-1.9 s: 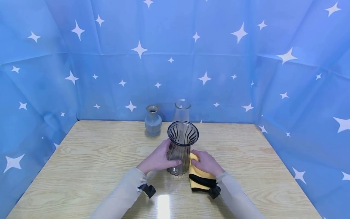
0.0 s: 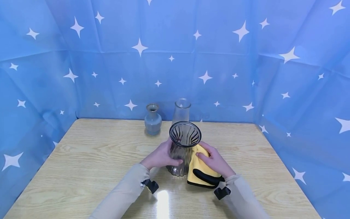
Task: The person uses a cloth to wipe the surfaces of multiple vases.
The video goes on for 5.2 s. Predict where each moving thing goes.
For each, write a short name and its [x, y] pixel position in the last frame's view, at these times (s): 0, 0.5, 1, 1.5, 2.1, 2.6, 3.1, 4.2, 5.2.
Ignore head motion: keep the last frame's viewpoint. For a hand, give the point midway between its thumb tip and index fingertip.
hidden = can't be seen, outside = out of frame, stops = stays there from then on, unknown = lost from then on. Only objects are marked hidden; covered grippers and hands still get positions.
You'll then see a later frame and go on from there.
yellow cloth with black trim: [202, 168] [204, 176] [200, 174] [202, 164] [198, 155] [199, 163] [202, 173] [201, 162] [200, 159]
right hand: [199, 147] [196, 159] [195, 158] [198, 144] [203, 134] [197, 145] [194, 155] [196, 141] [193, 138]

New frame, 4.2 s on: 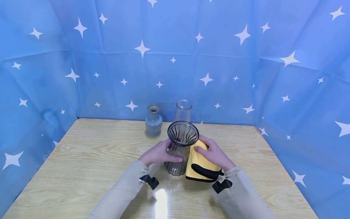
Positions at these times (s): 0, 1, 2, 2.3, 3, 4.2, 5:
dark ribbed glass vase: [180, 148] [181, 148] [174, 147] [167, 143] [149, 137] [122, 122] [121, 115]
yellow cloth with black trim: [201, 163] [201, 160] [204, 179] [207, 179] [220, 176] [235, 184] [234, 185]
left hand: [185, 149] [186, 149] [179, 149] [171, 146] [154, 139] [126, 121] [124, 115]
right hand: [197, 142] [194, 139] [195, 161] [198, 161] [212, 158] [227, 163] [227, 164]

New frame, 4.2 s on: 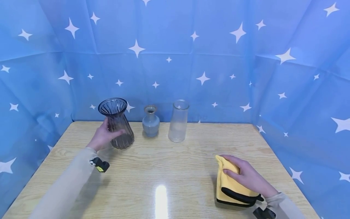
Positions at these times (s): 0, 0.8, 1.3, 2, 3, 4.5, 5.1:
dark ribbed glass vase: [118, 123] [116, 117] stops
small blue ceramic vase: [151, 123] [151, 123] [151, 123] [151, 123] [151, 123] hidden [156, 128]
yellow cloth with black trim: [234, 184] [232, 184] [232, 184] [231, 184] [216, 171] [196, 156] [196, 157]
left hand: [122, 123] [120, 117] [119, 120] [118, 132] [145, 133] unknown
right hand: [225, 163] [225, 164] [225, 164] [224, 164] [212, 152] [199, 137] [196, 138]

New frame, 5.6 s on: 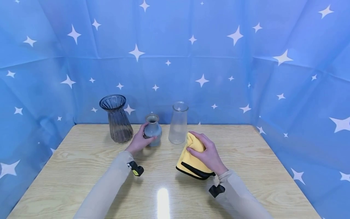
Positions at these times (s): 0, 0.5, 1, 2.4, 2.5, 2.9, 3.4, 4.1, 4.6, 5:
small blue ceramic vase: [153, 131] [155, 136] [163, 142] [167, 143] [167, 143] [168, 145] stops
yellow cloth with black trim: [194, 158] [191, 160] [189, 160] [177, 162] [177, 163] [183, 168] [182, 174] [183, 184] [188, 176] [188, 171]
left hand: [156, 130] [159, 134] [167, 143] [173, 148] stops
right hand: [193, 140] [189, 141] [186, 138] [178, 141] [178, 142] [181, 151] [183, 155] [179, 166] [183, 159] [184, 153]

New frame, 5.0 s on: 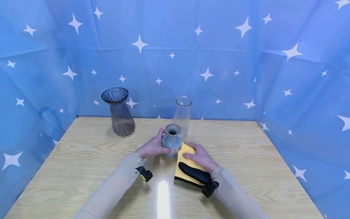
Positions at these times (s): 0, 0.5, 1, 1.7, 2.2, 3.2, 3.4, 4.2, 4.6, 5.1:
yellow cloth with black trim: [191, 166] [185, 162] [183, 154] [189, 160] [188, 164] [191, 163] [191, 161] [189, 152] [189, 157] [191, 162]
right hand: [187, 148] [184, 142] [186, 134] [188, 141] [186, 145] [188, 146] [189, 142] [186, 132] [185, 136] [187, 144]

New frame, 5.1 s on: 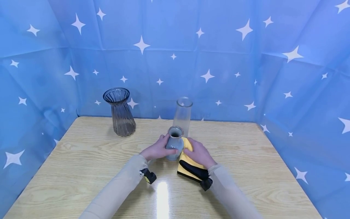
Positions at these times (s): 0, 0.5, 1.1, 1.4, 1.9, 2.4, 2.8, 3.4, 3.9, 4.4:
right hand: [188, 144] [184, 152] [187, 151] [188, 149] [190, 143] [191, 136] [189, 139] [193, 144] [189, 148] [187, 152]

